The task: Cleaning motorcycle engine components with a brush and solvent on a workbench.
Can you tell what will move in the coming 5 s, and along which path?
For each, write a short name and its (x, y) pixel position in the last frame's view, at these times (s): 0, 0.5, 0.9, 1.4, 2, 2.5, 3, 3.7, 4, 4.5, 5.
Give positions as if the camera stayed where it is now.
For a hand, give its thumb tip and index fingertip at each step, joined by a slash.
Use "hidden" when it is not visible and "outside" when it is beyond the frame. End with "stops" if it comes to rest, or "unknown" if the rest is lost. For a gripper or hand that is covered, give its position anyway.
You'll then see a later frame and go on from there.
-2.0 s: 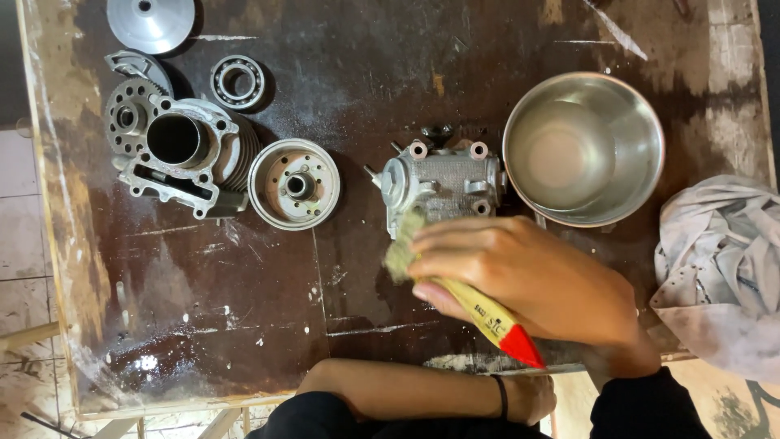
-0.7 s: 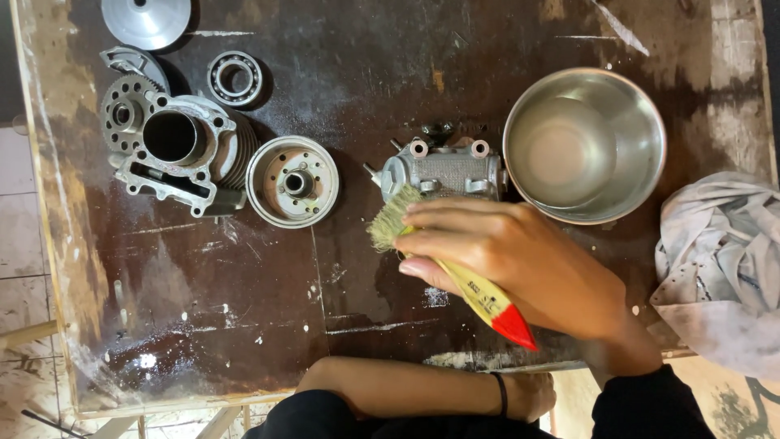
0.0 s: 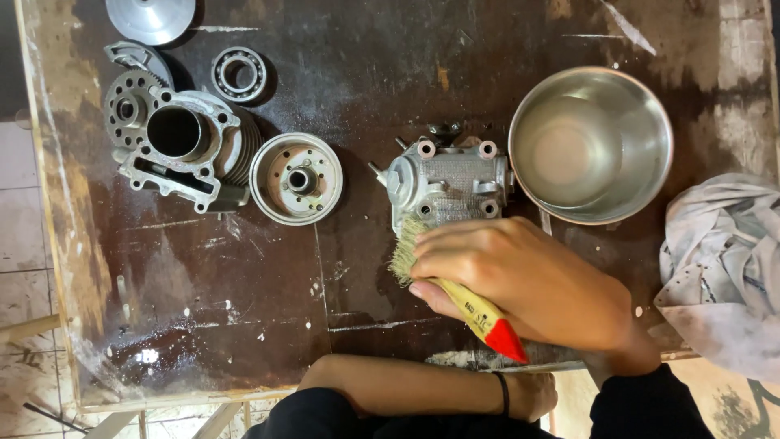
yellow paintbrush with red tip: (457, 290) (453, 301) (451, 289) (449, 284) (440, 271) (440, 285) (440, 280) (435, 286) (437, 281) (435, 286) (445, 290)
right hand: (417, 302)/(417, 282) (414, 302)/(431, 296) (409, 305)/(396, 282) (415, 293)/(401, 274) (399, 291)/(396, 262) (400, 304)/(390, 278) (399, 298)/(394, 281) (393, 294)/(398, 278) (396, 290)/(391, 274) (401, 294)/(386, 280) (408, 303)/(412, 280)

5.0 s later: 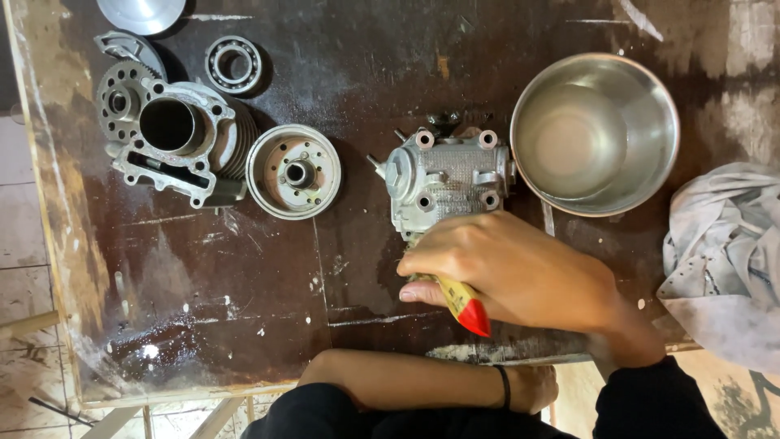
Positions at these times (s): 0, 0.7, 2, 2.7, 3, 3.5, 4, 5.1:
right hand: (409, 302)/(413, 278) (405, 302)/(395, 278) (400, 292)/(395, 275) (403, 316)/(398, 292) (404, 301)/(393, 283) (405, 297)/(391, 277) stops

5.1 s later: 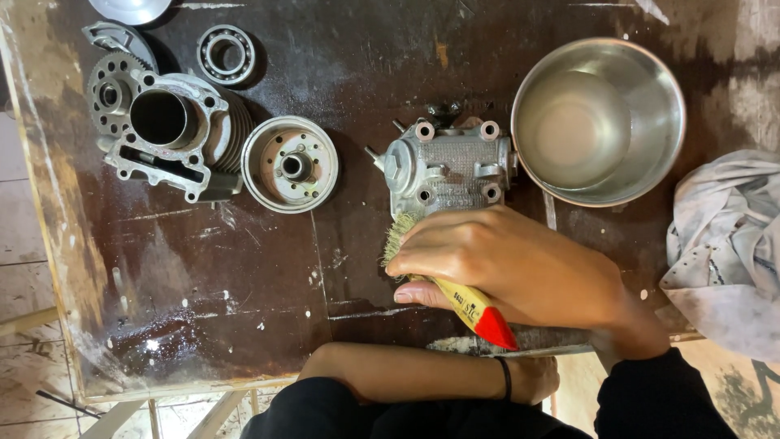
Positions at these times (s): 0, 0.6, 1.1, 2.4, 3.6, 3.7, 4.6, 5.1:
right hand: (407, 300)/(397, 274) (409, 297)/(397, 271) (409, 296)/(396, 270) (411, 293)/(397, 273) (413, 293)/(398, 271) (413, 286)/(390, 266) (414, 283)/(388, 264) (412, 291)/(394, 267)

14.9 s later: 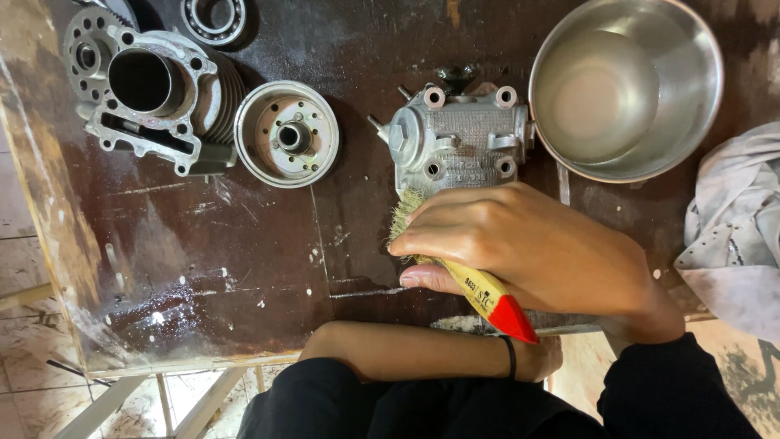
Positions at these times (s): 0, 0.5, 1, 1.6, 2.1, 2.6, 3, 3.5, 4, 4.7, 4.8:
left hand: (543, 357)/(542, 344) (547, 353)/(546, 342) (549, 354)/(545, 344) (541, 354)/(540, 342) (545, 359)/(541, 348) (544, 360)/(544, 346) (538, 351)/(539, 337) (547, 360)/(545, 348) (545, 359)/(540, 352) (542, 367)/(537, 359) (545, 360)/(544, 345)

